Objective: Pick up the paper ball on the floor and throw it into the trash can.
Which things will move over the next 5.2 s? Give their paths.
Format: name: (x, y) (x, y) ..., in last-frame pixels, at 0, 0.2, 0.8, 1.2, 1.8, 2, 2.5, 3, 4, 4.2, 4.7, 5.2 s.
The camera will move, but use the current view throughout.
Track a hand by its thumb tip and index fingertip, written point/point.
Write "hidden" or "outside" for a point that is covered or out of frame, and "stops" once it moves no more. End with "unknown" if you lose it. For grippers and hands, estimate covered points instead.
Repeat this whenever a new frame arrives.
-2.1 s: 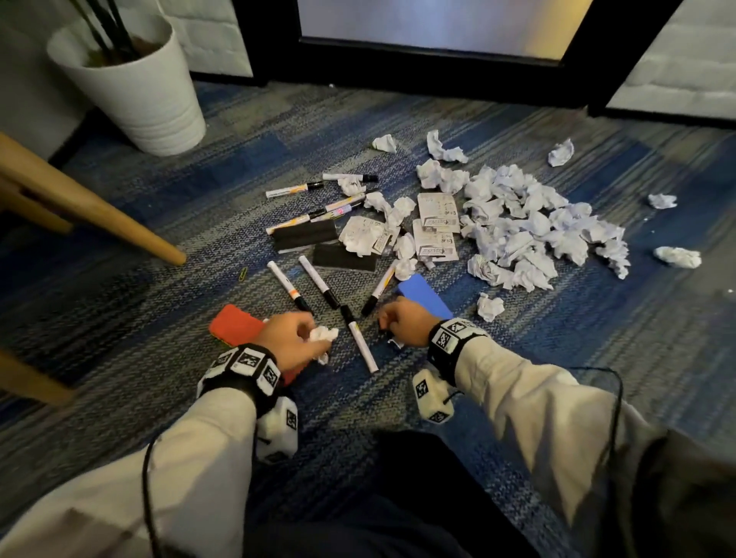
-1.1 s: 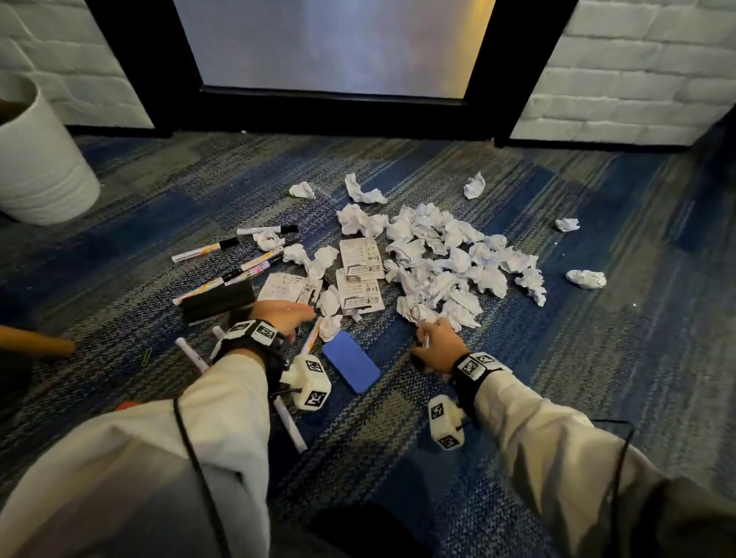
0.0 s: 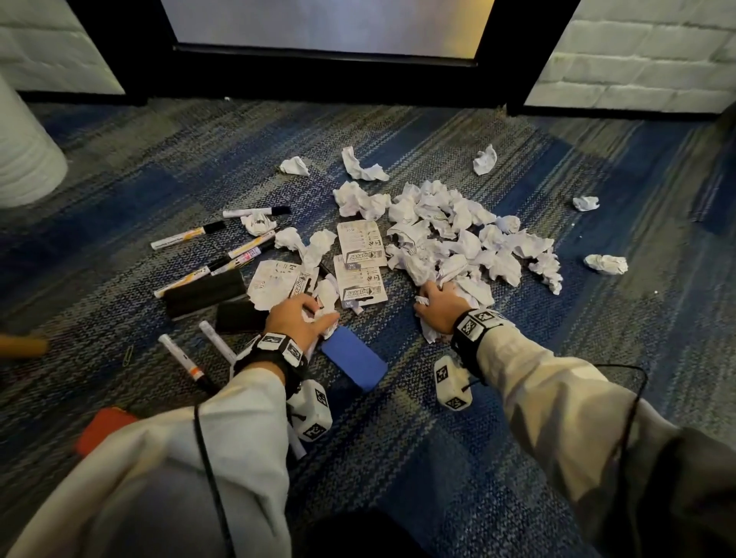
handful of crumpled white paper: (311, 313) (289, 294) (315, 296) (280, 308) hidden hidden hidden hidden hidden hidden hidden hidden
handful of crumpled white paper: (427, 313) (425, 315) (422, 317) (426, 310) outside hidden hidden hidden hidden hidden hidden hidden
handful of crumpled white paper: hidden hidden hidden hidden hidden hidden hidden hidden hidden hidden (474, 308) (478, 292)
left hand: (336, 318)/(318, 317) (310, 299)/(297, 289) (327, 290)/(312, 287) (305, 303)/(291, 310) unknown
right hand: (415, 302)/(428, 287) (412, 304)/(426, 288) (408, 304)/(423, 286) (412, 303)/(422, 290) outside unknown

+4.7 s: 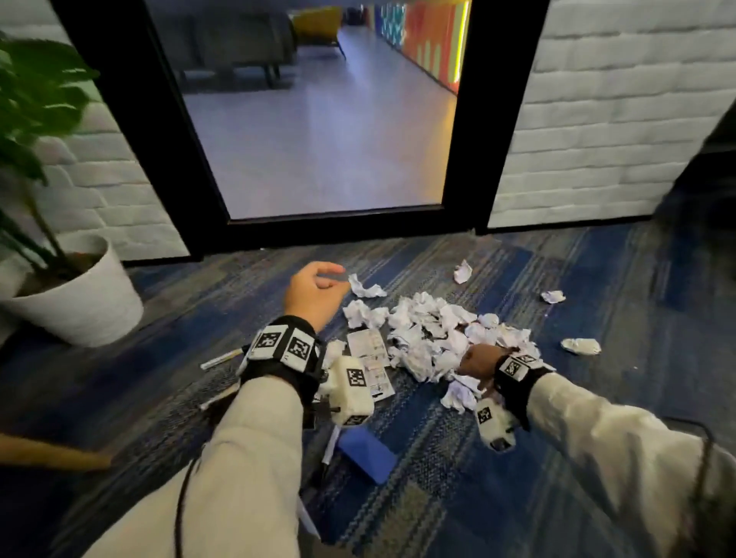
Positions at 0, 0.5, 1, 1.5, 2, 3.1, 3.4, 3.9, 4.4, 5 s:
handful of crumpled white paper: hidden (394, 349) (399, 356) (401, 364) (381, 375) (394, 383) (399, 365) (436, 365) (417, 363) (383, 350)
handful of crumpled white paper: (462, 394) (469, 381) (471, 386) (471, 382) (465, 376) (463, 384) (473, 385) (490, 387) (507, 403) (481, 358)
left hand: (347, 285)/(344, 274) (402, 353)/(398, 350) (391, 359)/(397, 351) (404, 362)/(397, 369) (400, 366)/(385, 378) (413, 367)/(407, 373) (422, 364)/(415, 365) (445, 375)/(435, 372) (409, 370)/(408, 342) (402, 347)/(393, 343)
right hand: (453, 358)/(468, 369) (476, 388)/(466, 375) (486, 389)/(461, 374) (494, 385)/(466, 363) (452, 385)/(472, 381) (450, 393)/(461, 388) (490, 372)/(493, 377) (473, 369)/(488, 388) (485, 384)/(492, 393) (478, 373)/(488, 372)

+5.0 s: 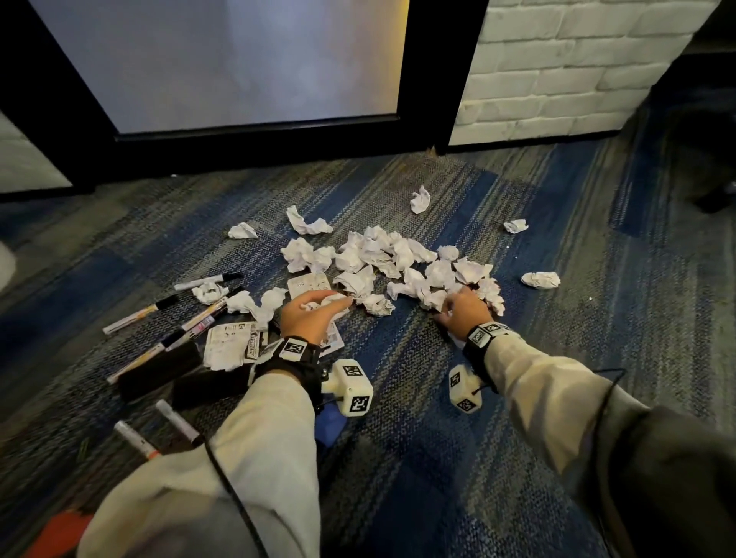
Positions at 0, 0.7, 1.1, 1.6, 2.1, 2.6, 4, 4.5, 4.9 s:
handful of crumpled white paper: (325, 304) (48, 135) hidden hidden hidden hidden hidden hidden hidden
handful of crumpled white paper: (439, 301) (283, 145) hidden hidden hidden hidden hidden hidden hidden
left hand: (349, 299)/(338, 295) (95, 126)/(77, 109) unknown
right hand: (435, 318)/(446, 316) (231, 81)/(278, 148) unknown

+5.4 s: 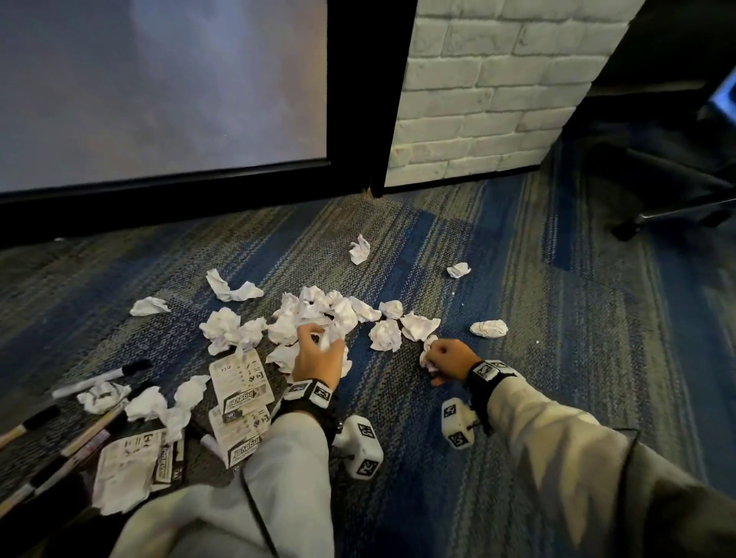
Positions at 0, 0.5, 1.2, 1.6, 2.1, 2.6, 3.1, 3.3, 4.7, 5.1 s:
handful of crumpled white paper: (329, 339) (320, 381) (300, 359) (340, 351) (328, 357) (355, 328) (379, 325) (385, 329) hidden hidden
handful of crumpled white paper: (428, 353) (428, 365) (392, 352) (439, 369) (440, 355) (421, 342) (418, 349) (416, 349) hidden hidden
left hand: (338, 340)/(323, 329) (309, 338)/(308, 363) (322, 349)/(315, 360) (358, 362)/(338, 341) (335, 351)/(324, 356) (368, 325)/(364, 316) (384, 319)/(391, 306) (391, 329)/(396, 294) unknown
right hand: (432, 358)/(437, 365) (431, 356)/(420, 361) (375, 356)/(390, 351) (432, 346)/(421, 358) (418, 349)/(450, 323) (402, 341)/(421, 342) (417, 355)/(420, 350) (415, 353)/(416, 348) unknown

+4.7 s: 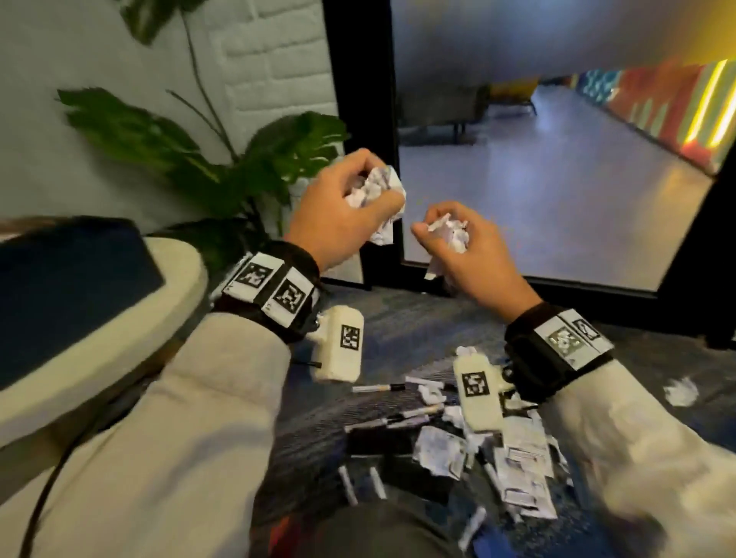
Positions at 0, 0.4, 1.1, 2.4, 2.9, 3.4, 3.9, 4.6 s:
handful of crumpled white paper: (378, 199) outside outside hidden hidden hidden hidden hidden
handful of crumpled white paper: (449, 239) outside outside hidden hidden hidden hidden hidden
small white paper ball: (681, 392) (681, 392) (681, 392) (681, 392) (681, 392) (681, 392) outside outside
left hand: (400, 198)/(387, 193) outside outside (246, 157)/(233, 153) (690, 318)/(665, 306) outside (689, 413)/(688, 404) (683, 393)/(686, 407)
right hand: (416, 228)/(426, 230) outside outside (315, 143)/(319, 122) outside outside outside outside

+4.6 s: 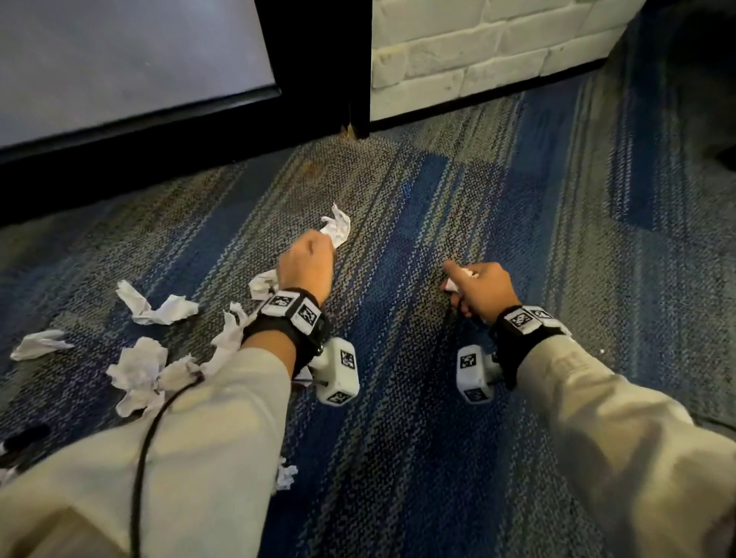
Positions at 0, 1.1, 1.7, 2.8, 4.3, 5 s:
oblong white paper ball: (458, 282) (458, 279) (460, 281) (94, 378) hidden hidden
small white paper ball: (458, 282) (455, 283) (464, 292) outside hidden hidden
crumpled white paper wad: (335, 227) (264, 277) (297, 277) outside hidden hidden
left hand: (317, 240)/(329, 253) (304, 271)/(278, 273) (313, 292)/(294, 276) outside unknown
right hand: (445, 260)/(446, 292) (441, 263)/(446, 290) (444, 266)/(449, 292) (144, 327)/(186, 290) unknown

